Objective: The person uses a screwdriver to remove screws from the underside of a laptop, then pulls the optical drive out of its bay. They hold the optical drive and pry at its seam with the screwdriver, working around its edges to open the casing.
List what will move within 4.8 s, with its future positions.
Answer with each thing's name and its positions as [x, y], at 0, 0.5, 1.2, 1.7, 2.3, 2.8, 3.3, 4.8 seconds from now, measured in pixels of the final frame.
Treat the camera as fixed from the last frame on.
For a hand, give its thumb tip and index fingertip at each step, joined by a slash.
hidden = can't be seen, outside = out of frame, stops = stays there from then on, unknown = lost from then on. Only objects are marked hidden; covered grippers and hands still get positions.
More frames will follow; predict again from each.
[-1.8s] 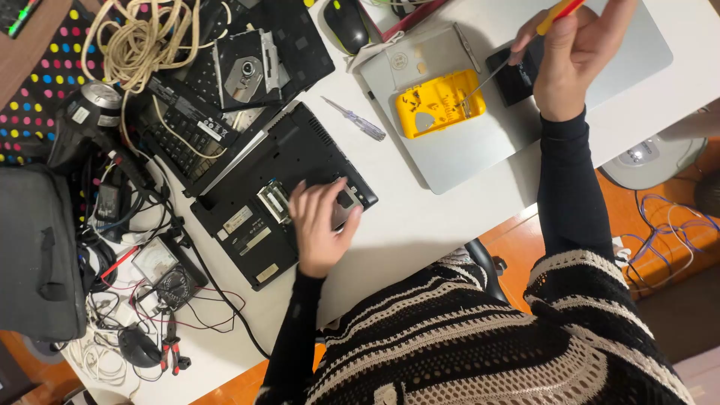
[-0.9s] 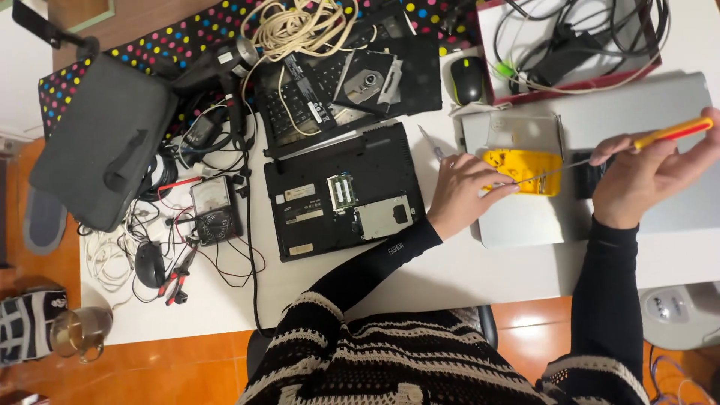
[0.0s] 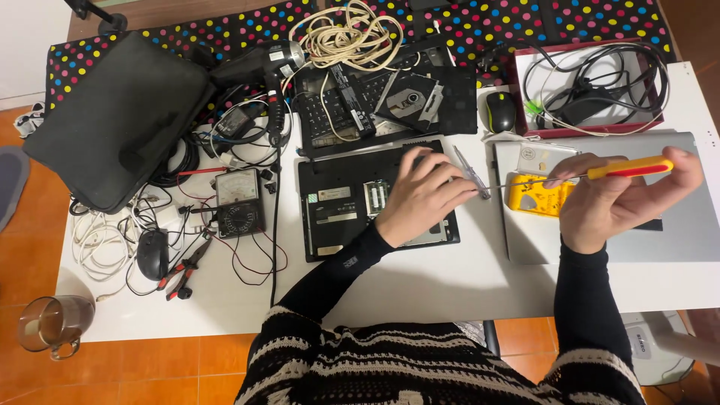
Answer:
yellow and red screwdriver: [583, 175] [536, 169] [534, 168] [533, 164] [534, 163] [532, 164] [515, 161] [504, 151]
left hand: [472, 198]/[468, 188] [435, 188]/[429, 179] [431, 185]/[426, 177] stops
right hand: [620, 177]/[652, 154] [565, 177]/[615, 144] [555, 182]/[610, 151] [563, 175]/[618, 145] [565, 174]/[622, 145] [559, 177]/[615, 145] [528, 172]/[587, 142] [520, 152]/[572, 130]

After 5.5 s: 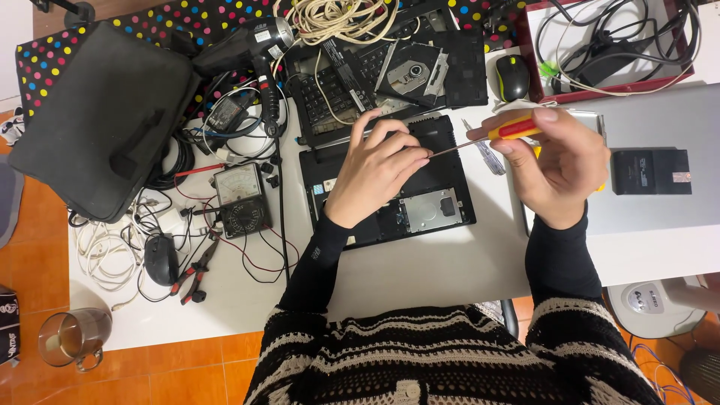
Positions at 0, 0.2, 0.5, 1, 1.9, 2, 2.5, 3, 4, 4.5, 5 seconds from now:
yellow and red screwdriver: [487, 137] [487, 138] [489, 132] [496, 114] [482, 150] [483, 150] [498, 150] [494, 155] [441, 205] [437, 208] [435, 210]
left hand: [426, 163]/[423, 157] [425, 163]/[424, 157] [426, 162]/[424, 153] [402, 193]/[385, 138] [375, 252]/[339, 214] [373, 250]/[339, 214] [370, 244]/[342, 215] [369, 245]/[342, 215] stops
right hand: [500, 141]/[539, 108] [499, 141]/[544, 113] [500, 137]/[551, 106] [509, 112]/[559, 83] [492, 149]/[525, 125] [491, 145]/[524, 121] [512, 146]/[548, 120] [510, 152]/[547, 128] [450, 208]/[456, 188] [447, 216]/[451, 193] [442, 218]/[448, 196]

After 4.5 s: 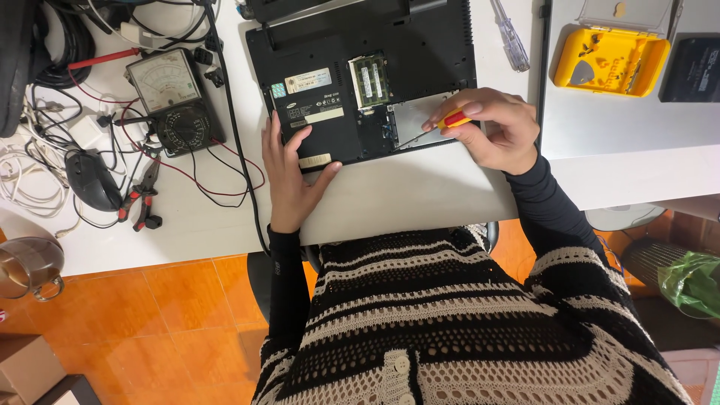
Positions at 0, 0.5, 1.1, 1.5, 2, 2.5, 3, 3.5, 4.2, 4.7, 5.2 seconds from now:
yellow and red screwdriver: [438, 126] [435, 129] [432, 135] [424, 146] [421, 148] [424, 145] [419, 152] [418, 160] [425, 141] [422, 142] [416, 143]
left hand: [342, 165]/[306, 129] [342, 165]/[306, 128] [341, 165]/[306, 128] [342, 165]/[302, 125] [342, 163]/[302, 124] [343, 164]/[299, 123] [343, 164]/[301, 124] [341, 168]/[299, 126] [349, 154]/[307, 116] stops
right hand: [449, 136]/[462, 107] [443, 139]/[456, 112] [440, 143]/[452, 120] [416, 157]/[432, 142] [424, 150]/[427, 145] [424, 148]/[436, 135] [409, 168]/[424, 156] [426, 168]/[423, 159] [421, 150]/[428, 137] [428, 143]/[425, 122] [408, 156]/[417, 132]

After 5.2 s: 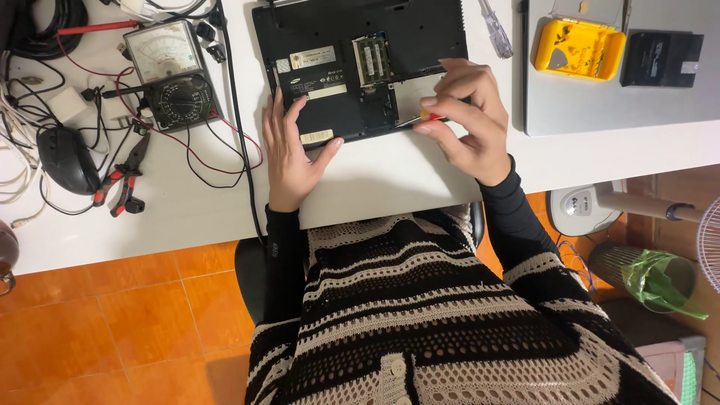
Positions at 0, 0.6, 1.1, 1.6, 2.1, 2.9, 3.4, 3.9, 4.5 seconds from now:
yellow and red screwdriver: [422, 116] [427, 117] [429, 124] [431, 130] [429, 126] [427, 122] [422, 120] [425, 105] [411, 95]
right hand: [413, 130]/[423, 104] [420, 127]/[419, 124] [447, 135]/[441, 114] [449, 138]/[447, 123] [432, 153]/[437, 126] [442, 124]/[440, 117] [416, 127]/[431, 115] [426, 101]/[437, 89] [407, 98]/[412, 74]

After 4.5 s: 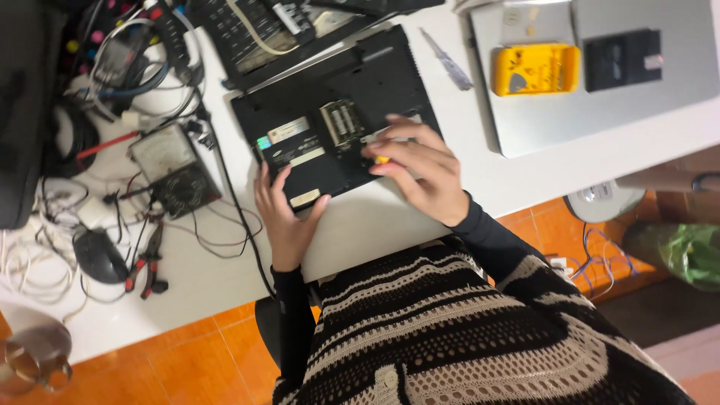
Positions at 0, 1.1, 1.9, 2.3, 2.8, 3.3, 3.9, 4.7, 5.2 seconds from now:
yellow and red screwdriver: [380, 160] [466, 120] [458, 127] stops
open black optical drive: hidden outside outside outside outside outside outside [366, 133] [203, 142]
left hand: [328, 199]/[286, 168] [328, 199]/[286, 169] [324, 205]/[280, 176] [317, 206]/[268, 177] [325, 198]/[278, 168] [342, 197]/[295, 167] [347, 203]/[291, 171] [310, 115]/[362, 92] [126, 174]/[207, 101]
right hand: [372, 169]/[371, 150] [479, 146]/[495, 123] outside outside outside [343, 1]/outside [366, 8]/outside [393, 197]/[356, 101] [443, 42]/[457, 8]

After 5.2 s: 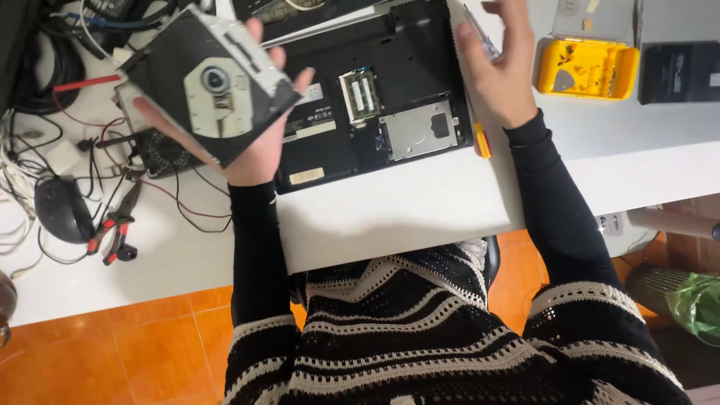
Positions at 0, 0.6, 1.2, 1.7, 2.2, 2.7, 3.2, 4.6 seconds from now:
open black optical drive: [210, 87] [218, 86] [216, 84] [219, 82] [229, 83] [229, 91] [234, 95] [336, 142]
silver optical drive cover: outside outside outside outside outside outside outside [384, 73]
left hand: [128, 105]/[219, 41] [153, 104]/[211, 39] [142, 88]/[206, 33] [148, 98]/[213, 28] [153, 99]/[210, 31] [148, 99]/[206, 26] [147, 106]/[207, 30] [314, 135]/[357, 116]
right hand: [468, 29]/outside [434, 87]/[457, 5] [399, 150]/[396, 141] [397, 152]/[394, 142] unknown

